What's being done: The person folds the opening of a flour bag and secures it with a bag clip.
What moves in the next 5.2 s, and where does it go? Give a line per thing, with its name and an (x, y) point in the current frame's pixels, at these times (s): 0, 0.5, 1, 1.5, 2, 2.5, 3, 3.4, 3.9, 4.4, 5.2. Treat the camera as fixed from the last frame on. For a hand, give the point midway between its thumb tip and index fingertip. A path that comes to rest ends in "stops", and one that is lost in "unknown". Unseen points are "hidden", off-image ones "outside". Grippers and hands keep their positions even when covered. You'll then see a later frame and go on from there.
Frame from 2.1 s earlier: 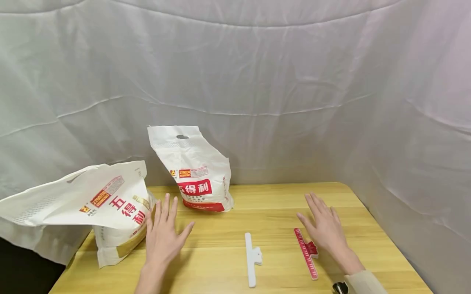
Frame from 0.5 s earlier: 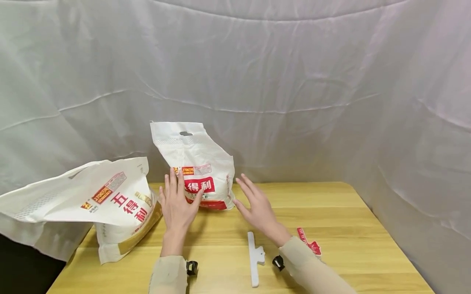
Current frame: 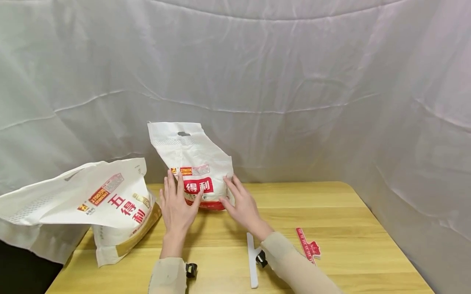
white flour bag with red label: (196, 168) (195, 168) (195, 167) (196, 168) (196, 168) (197, 168) (201, 168) (206, 168) (216, 168) (225, 167) (243, 166)
left hand: (192, 182) (191, 182) (192, 182) (192, 182) (192, 182) (193, 182) (199, 183) (204, 183) (213, 183) (222, 183) (241, 181)
right hand: (223, 188) (220, 186) (221, 185) (221, 185) (221, 186) (222, 185) (227, 185) (232, 185) (241, 184) (250, 184) (268, 183)

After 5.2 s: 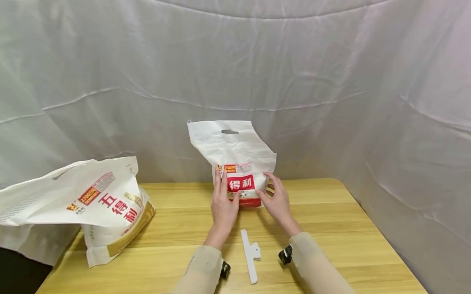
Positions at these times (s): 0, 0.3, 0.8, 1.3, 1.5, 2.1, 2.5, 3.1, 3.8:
white flour bag with red label: (237, 164) (245, 163) (254, 161) (257, 160) stops
left hand: (234, 179) (241, 180) (251, 180) (258, 180) (258, 181) (257, 184) (255, 184) (262, 181) (271, 151)
right hand: (262, 181) (269, 181) (279, 178) (284, 174) (284, 174) (286, 177) (290, 184) (300, 205) (297, 178)

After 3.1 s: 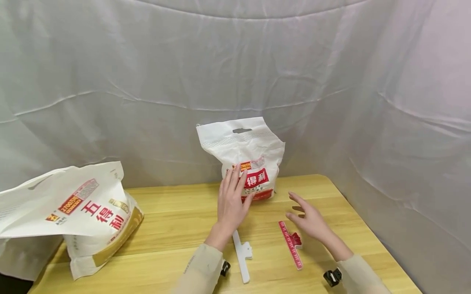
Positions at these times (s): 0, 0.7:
left hand: (251, 181) (259, 150)
right hand: (289, 202) (286, 176)

